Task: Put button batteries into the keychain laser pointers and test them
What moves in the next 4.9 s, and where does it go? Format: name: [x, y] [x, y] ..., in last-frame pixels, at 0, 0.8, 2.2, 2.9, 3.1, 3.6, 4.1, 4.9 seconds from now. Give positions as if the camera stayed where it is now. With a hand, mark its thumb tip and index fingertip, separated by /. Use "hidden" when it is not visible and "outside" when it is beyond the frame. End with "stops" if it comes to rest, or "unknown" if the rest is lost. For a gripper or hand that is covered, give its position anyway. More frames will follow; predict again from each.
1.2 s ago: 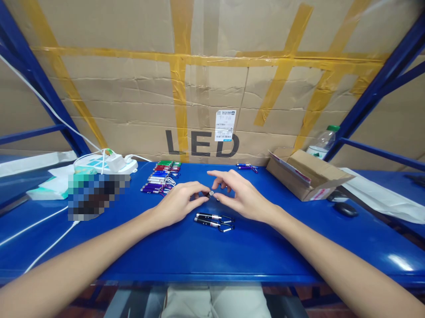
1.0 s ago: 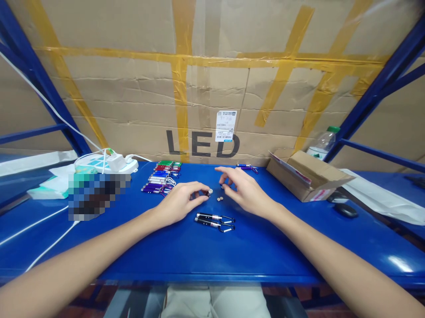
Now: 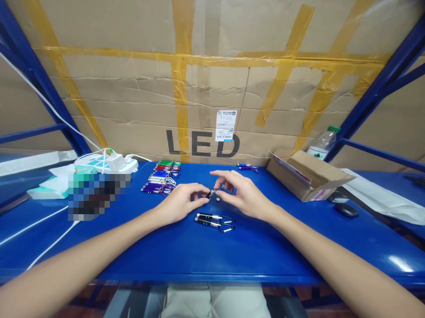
silver button battery: [218, 199] [218, 199] [218, 196] [213, 192] [212, 192] hidden hidden hidden
right hand: [218, 191]/[210, 175] [216, 193]/[206, 180] [220, 193]/[211, 185] [215, 192]/[209, 184] [216, 192]/[209, 184] [226, 179]/[220, 175] [229, 188]/[224, 190] [227, 191]/[225, 193]

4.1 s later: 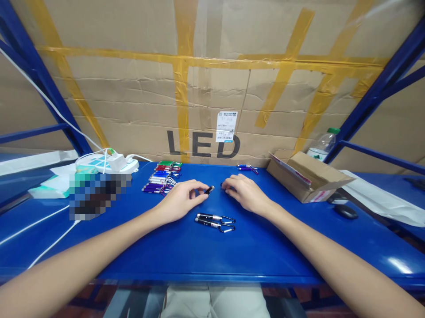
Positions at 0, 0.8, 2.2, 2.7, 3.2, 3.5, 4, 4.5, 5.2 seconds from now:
laser pointer end cap with ring: [222, 185] [222, 187] [216, 189] [215, 193] stops
right hand: [229, 189]/[224, 191] [227, 191]/[225, 194] [218, 190]/[217, 187] [218, 195]/[215, 190] [218, 194]/[215, 191] [215, 195]/[215, 189] [215, 196]/[218, 191] [213, 190]/[216, 190] [211, 190]/[217, 194]

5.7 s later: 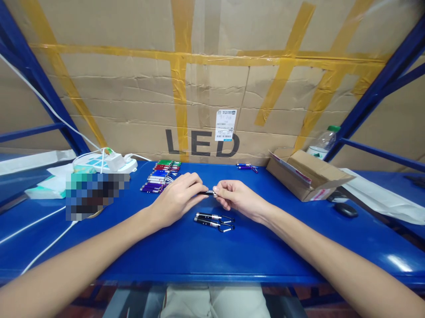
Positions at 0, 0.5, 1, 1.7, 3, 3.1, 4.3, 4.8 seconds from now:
laser pointer end cap with ring: [214, 192] [212, 191] [212, 188] [213, 193] [215, 201] [215, 201] [213, 190] [212, 193]
left hand: [206, 195]/[208, 193] [206, 194]/[207, 191] [207, 193]/[207, 190] [206, 197]/[209, 193] [208, 202]/[212, 201] [207, 201]/[211, 200] [208, 192]/[209, 191] [207, 195]/[209, 192]
right hand: [210, 188]/[220, 197] [210, 188]/[215, 190] [214, 189]/[215, 185] [213, 194]/[218, 189] [216, 202]/[219, 193] [216, 201]/[218, 193] [215, 190]/[216, 188] [215, 193]/[216, 188]

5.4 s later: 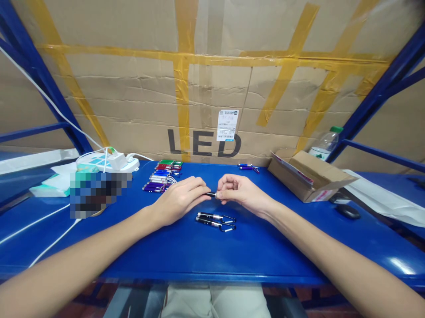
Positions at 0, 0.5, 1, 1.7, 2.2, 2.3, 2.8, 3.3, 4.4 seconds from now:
right hand: [215, 196]/[220, 190] [228, 181]/[227, 181] [229, 187]/[228, 192] [228, 188]/[227, 190] [229, 188]/[230, 193] [230, 188]/[231, 194] [233, 187]/[231, 192] [237, 189]/[233, 192] [230, 193]/[229, 194]

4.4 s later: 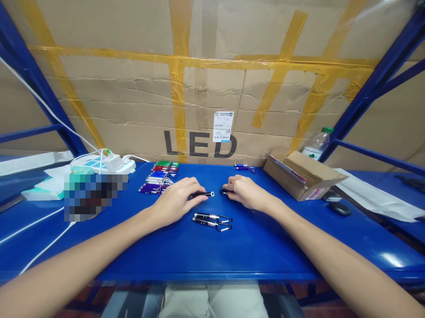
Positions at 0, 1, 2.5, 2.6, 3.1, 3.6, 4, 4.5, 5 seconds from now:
black keychain laser pointer: [203, 193] [203, 196] [200, 186] [200, 185] [201, 185] [199, 184] [200, 183] [201, 185] [201, 188]
laser pointer end cap with ring: [211, 193] [211, 197] [207, 186] [206, 185] [206, 184] [204, 182] [204, 182] [208, 184] [208, 187]
black carabiner clip: [224, 191] [214, 190] [212, 184] [211, 183] [212, 183] [211, 181] [211, 179] [216, 181] [217, 184]
left hand: [206, 196]/[206, 194] [207, 199]/[206, 197] [206, 188]/[206, 189] [206, 187]/[205, 187] [205, 186]/[204, 186] [203, 184]/[204, 186] [203, 183]/[202, 190] [205, 187]/[205, 185] [204, 190]/[204, 189]
right hand: [226, 193]/[226, 194] [215, 193]/[208, 191] [213, 187]/[207, 185] [213, 187]/[207, 184] [215, 185]/[209, 184] [215, 186]/[208, 182] [216, 183]/[208, 180] [220, 177]/[214, 177] [220, 177]/[217, 183]

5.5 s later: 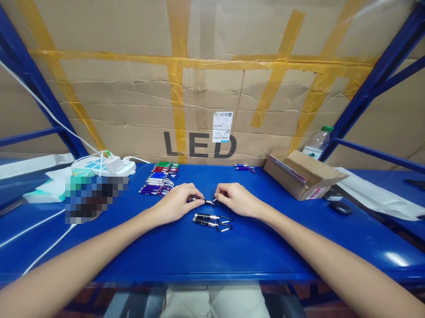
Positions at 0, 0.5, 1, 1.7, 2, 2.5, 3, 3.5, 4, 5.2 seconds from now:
black keychain laser pointer: [202, 201] [205, 203] [207, 204] [210, 199] [211, 195] [218, 185] [223, 181] [219, 182] [217, 187] [217, 188]
left hand: [206, 200]/[206, 201] [206, 201]/[206, 202] [205, 203]/[206, 203] [203, 189]/[203, 190] [201, 178]/[202, 181] [184, 159]/[198, 168] [179, 158]/[195, 167] [177, 159]/[192, 166] [170, 153]/[192, 163] [171, 155]/[197, 164]
right hand: [216, 194]/[218, 201] [217, 196]/[225, 204] [222, 195]/[230, 204] [216, 205]/[218, 203] [217, 199]/[217, 197] [219, 191]/[219, 189] [218, 181]/[217, 187] [214, 185]/[211, 186] [215, 191]/[210, 191] [218, 193]/[210, 191]

